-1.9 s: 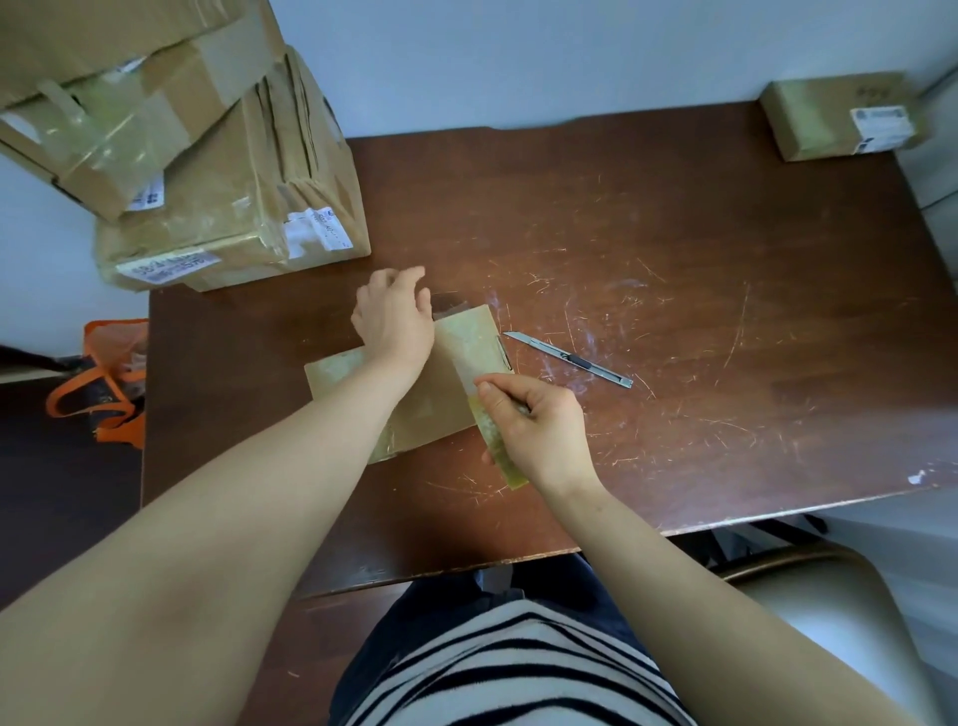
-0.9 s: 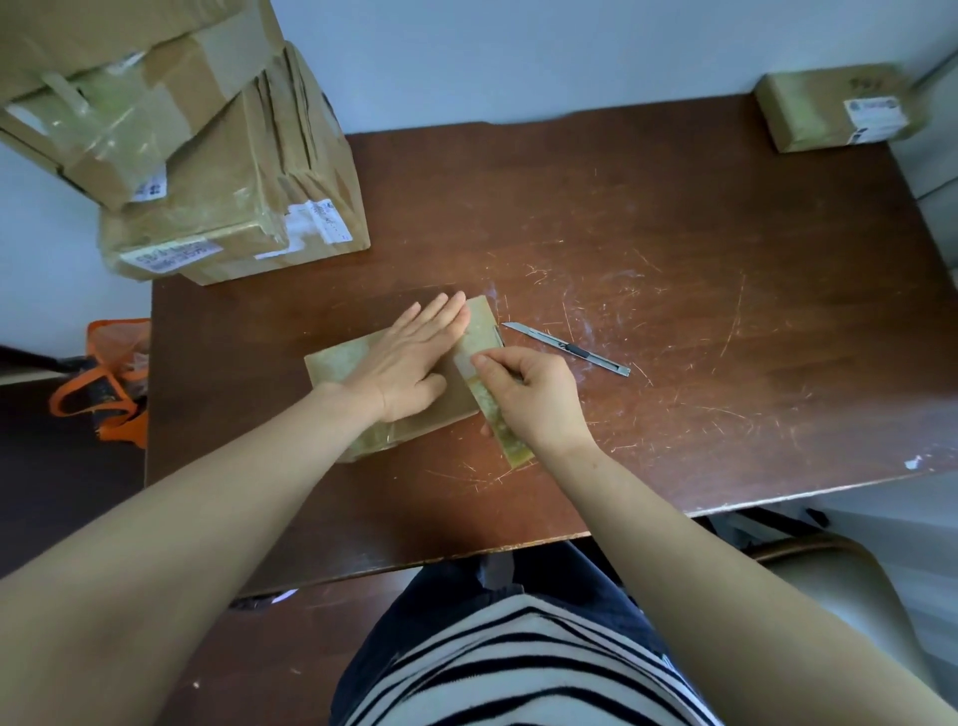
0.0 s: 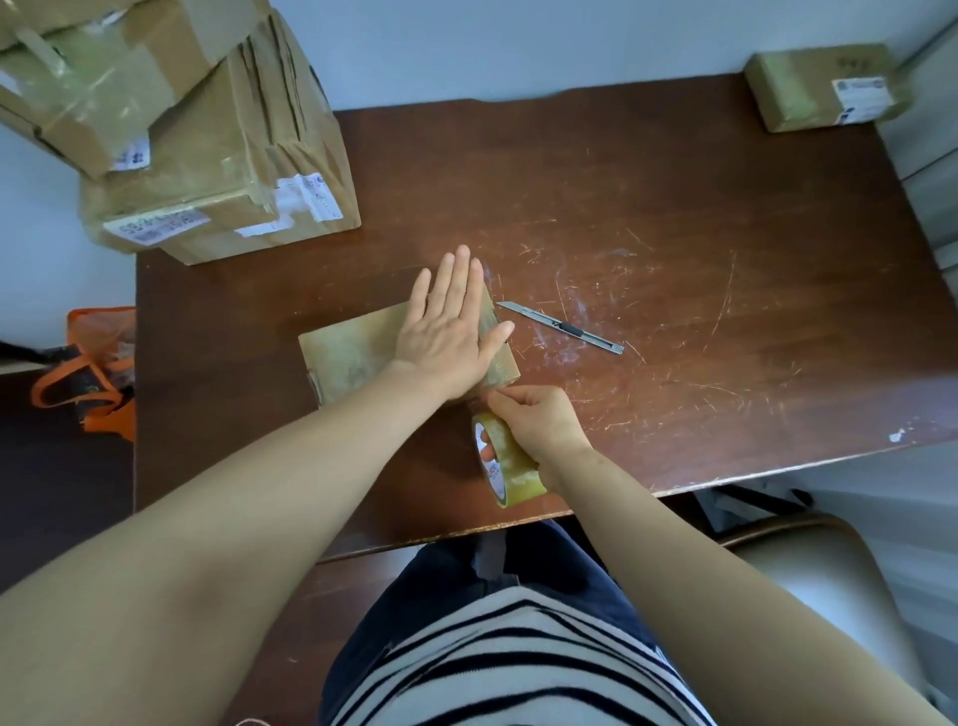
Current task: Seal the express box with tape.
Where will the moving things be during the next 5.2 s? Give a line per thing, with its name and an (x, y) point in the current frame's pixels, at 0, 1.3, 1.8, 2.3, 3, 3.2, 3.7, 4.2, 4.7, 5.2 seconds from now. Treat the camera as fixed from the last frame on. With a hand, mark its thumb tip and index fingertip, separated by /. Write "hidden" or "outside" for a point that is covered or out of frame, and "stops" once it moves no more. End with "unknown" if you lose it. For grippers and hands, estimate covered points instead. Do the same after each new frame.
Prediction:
small flat cardboard box: (407, 356) (401, 375) (394, 360) (390, 355) (374, 350) (372, 392) (377, 379) stops
roll of clear packing tape: (509, 458) (511, 364) (521, 367) (500, 399) (464, 373) (471, 381) (418, 333) (498, 441) (508, 455) (506, 443)
left hand: (505, 319)/(471, 258) (466, 392)/(454, 248) (450, 403)/(444, 293) (423, 349)/(407, 254) (400, 344)/(445, 271) (412, 361)/(428, 268) (442, 448)/(377, 314) (427, 427)/(374, 310) (424, 428)/(398, 305) (472, 306)/(438, 250)
right hand: (490, 397)/(478, 403) (477, 312)/(481, 295) (485, 320)/(489, 302) (454, 335)/(459, 349) (425, 318)/(427, 324) (441, 342)/(428, 329) (386, 289)/(385, 255) (464, 389)/(450, 385) (472, 402)/(458, 410) (488, 391)/(467, 403)

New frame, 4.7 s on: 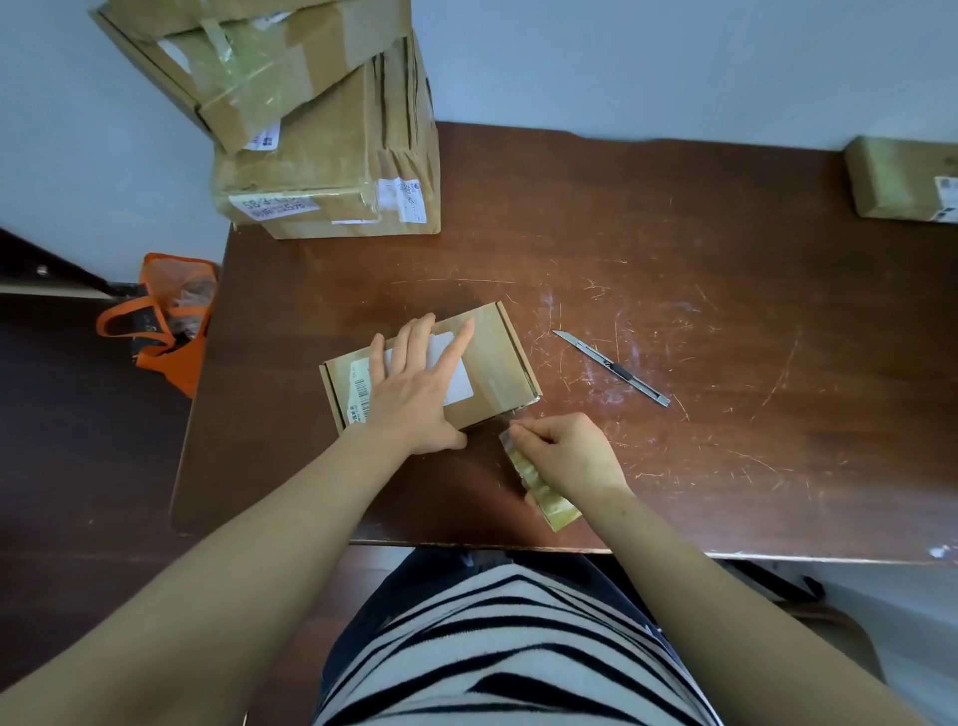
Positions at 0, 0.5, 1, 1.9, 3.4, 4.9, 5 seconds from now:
small flat cardboard box: (431, 379) (431, 379) (431, 390) (429, 420) (434, 365) (436, 378) (434, 380)
roll of clear packing tape: (540, 482) (541, 470) (546, 472) (554, 427) (516, 411) (553, 463) (553, 464)
left hand: (461, 437)/(463, 315) (535, 331)/(512, 271) (529, 382)/(499, 342) (465, 426)/(467, 347) (452, 391)/(505, 314) (503, 440)/(462, 302) (506, 444)/(496, 310)
right hand: (516, 423)/(500, 428) (533, 416)/(510, 423) (532, 430)/(534, 422) (534, 369)/(543, 356) (506, 351)/(506, 359) (520, 404)/(517, 427) (521, 404)/(517, 425)

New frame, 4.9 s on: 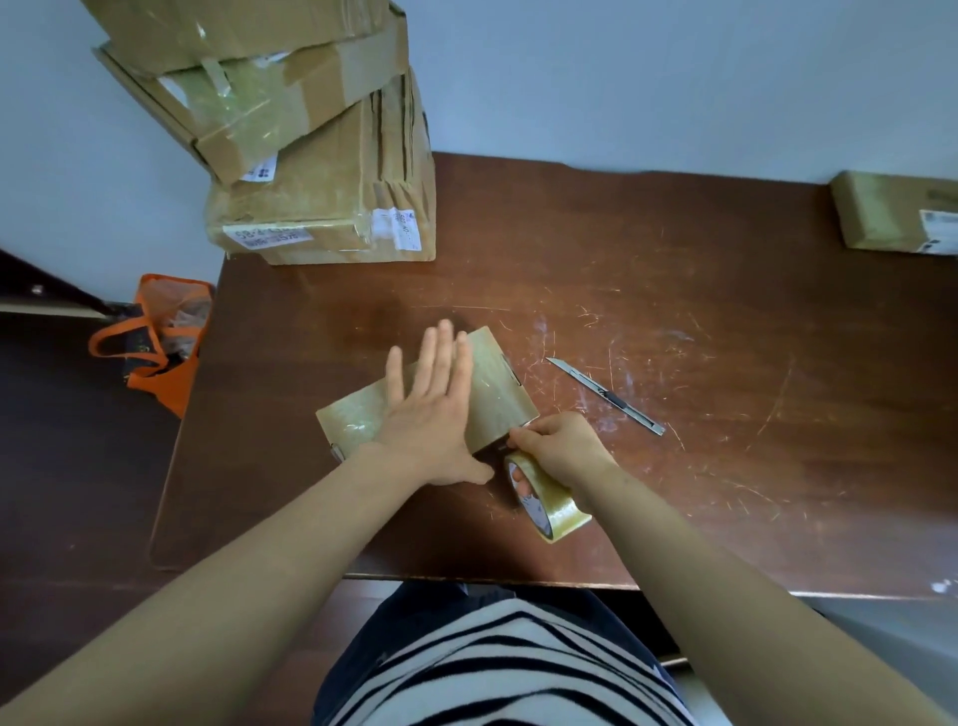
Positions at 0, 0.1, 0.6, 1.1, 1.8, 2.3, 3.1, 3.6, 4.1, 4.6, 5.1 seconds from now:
small flat cardboard box: (428, 407) (428, 408) (440, 375) (451, 379) stops
roll of clear packing tape: (546, 495) (546, 496) (530, 494) (528, 483) (502, 484) (500, 485) (498, 485) (471, 512) (458, 514) (451, 511) (444, 504)
silver utility knife: (608, 397) (608, 397) (608, 397) (606, 394) (558, 420) (582, 419) (622, 417) stops
left hand: (496, 471)/(455, 330) (499, 474)/(490, 339) (466, 407)/(526, 359) (516, 440)/(509, 442) (490, 433)/(487, 440) (481, 441)/(487, 442) (482, 441)/(491, 436) (465, 458)/(469, 459) (452, 455)/(446, 460) (449, 447)/(461, 455) (440, 435)/(451, 441)
right hand: (513, 435)/(510, 458) (514, 434)/(510, 455) (517, 464)/(513, 418) (610, 391)/(605, 377) (553, 418)/(548, 441) (583, 420)/(555, 426) (546, 406)/(493, 379) (515, 426)/(479, 409) (480, 425)/(482, 417) (515, 446)/(479, 417) (482, 424)/(480, 416)

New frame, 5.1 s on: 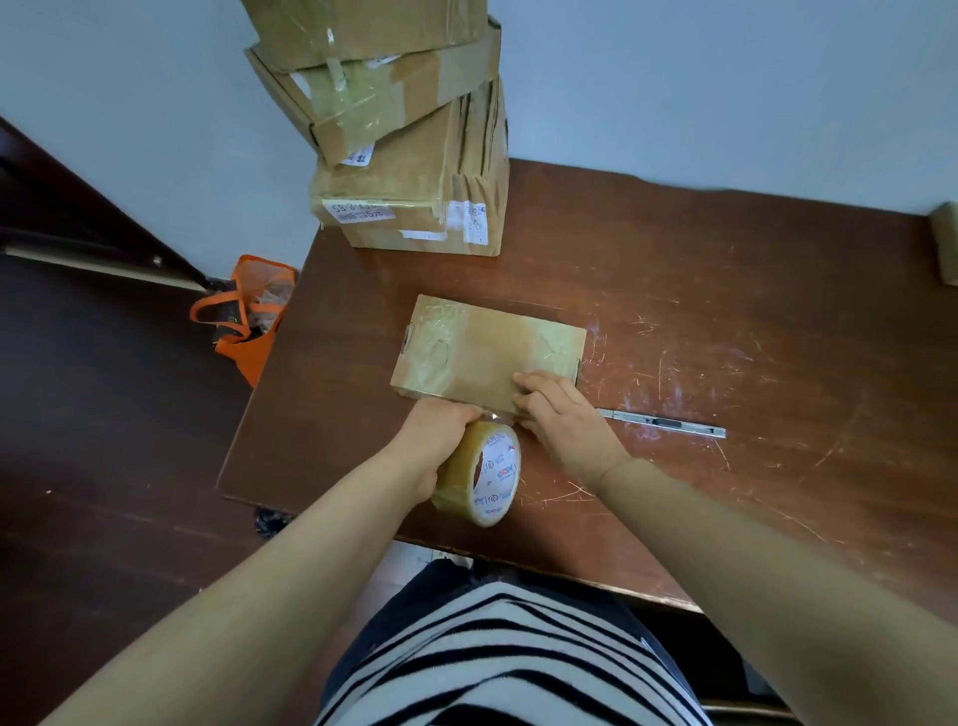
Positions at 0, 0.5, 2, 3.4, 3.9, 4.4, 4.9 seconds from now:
small flat cardboard box: (489, 356) (489, 356) (489, 356) (489, 356) (489, 356) (489, 356) (518, 335)
roll of clear packing tape: (479, 473) (493, 449) (493, 412) (488, 442) (489, 442) (489, 441) (504, 415)
left hand: (483, 410)/(493, 415) (480, 387)/(497, 395) (457, 248)/(459, 262) (499, 312)/(494, 286) (500, 367)/(512, 316) (484, 346)/(484, 286) (489, 400)/(495, 340)
right hand: (524, 411)/(523, 404) (547, 401)/(526, 395) (501, 372)/(505, 352) (490, 395)/(485, 396) (483, 401)/(482, 405) (492, 395)/(479, 401) (501, 362)/(485, 347)

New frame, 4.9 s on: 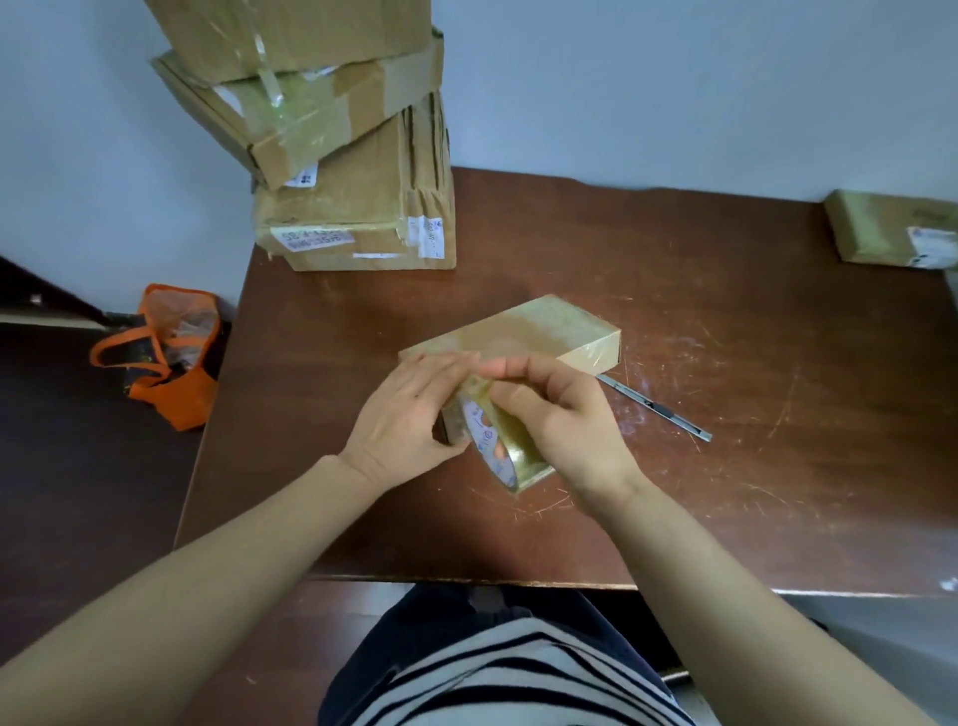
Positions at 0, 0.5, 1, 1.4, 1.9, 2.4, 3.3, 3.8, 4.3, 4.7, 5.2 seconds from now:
small flat cardboard box: (512, 356) (509, 338) (501, 327) (498, 343) (500, 367) (504, 365) (500, 364) (505, 366) (521, 352) (499, 337) (473, 354)
roll of clear packing tape: (506, 440) (508, 461) (479, 432) (489, 428) (439, 387) (497, 473) (524, 504) (527, 506) (494, 418) (508, 467) (430, 387)
left hand: (476, 421)/(473, 358) (471, 402)/(450, 341) (410, 421)/(473, 331) (427, 407)/(428, 314) (476, 465)/(393, 336) (474, 471)/(392, 341) (488, 407)/(466, 369) (472, 476)/(451, 363) (482, 429)/(469, 390) (461, 420)/(447, 353) (391, 385)/(374, 354)
right hand: (495, 386)/(477, 372) (477, 399)/(467, 410) (454, 387)/(447, 399) (461, 390)/(439, 375) (411, 332)/(400, 315) (479, 441)/(449, 433) (491, 468)/(479, 464) (493, 466)/(480, 468) (455, 369)/(440, 337) (489, 431)/(478, 433) (409, 372)/(394, 331)

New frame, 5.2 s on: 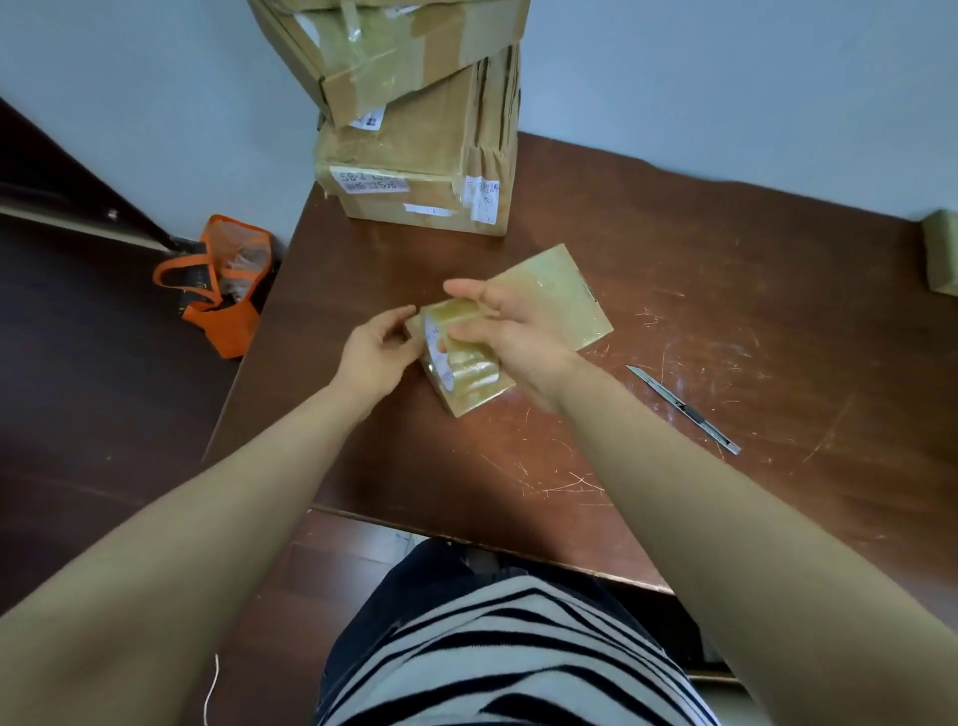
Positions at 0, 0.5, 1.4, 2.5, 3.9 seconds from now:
roll of clear packing tape: (461, 349) (457, 355) (534, 458) (536, 463) (515, 449)
silver utility knife: (686, 410) (686, 410) (686, 410) (686, 410) (588, 381)
left hand: (424, 343)/(412, 311) (489, 413)/(432, 301) (474, 381)/(429, 285) (514, 362)/(472, 305) (486, 414)/(498, 411)
right hand: (443, 330)/(435, 287) (428, 302)/(440, 261) (495, 408)/(503, 418) (487, 437)/(484, 424) (577, 374)/(576, 386)

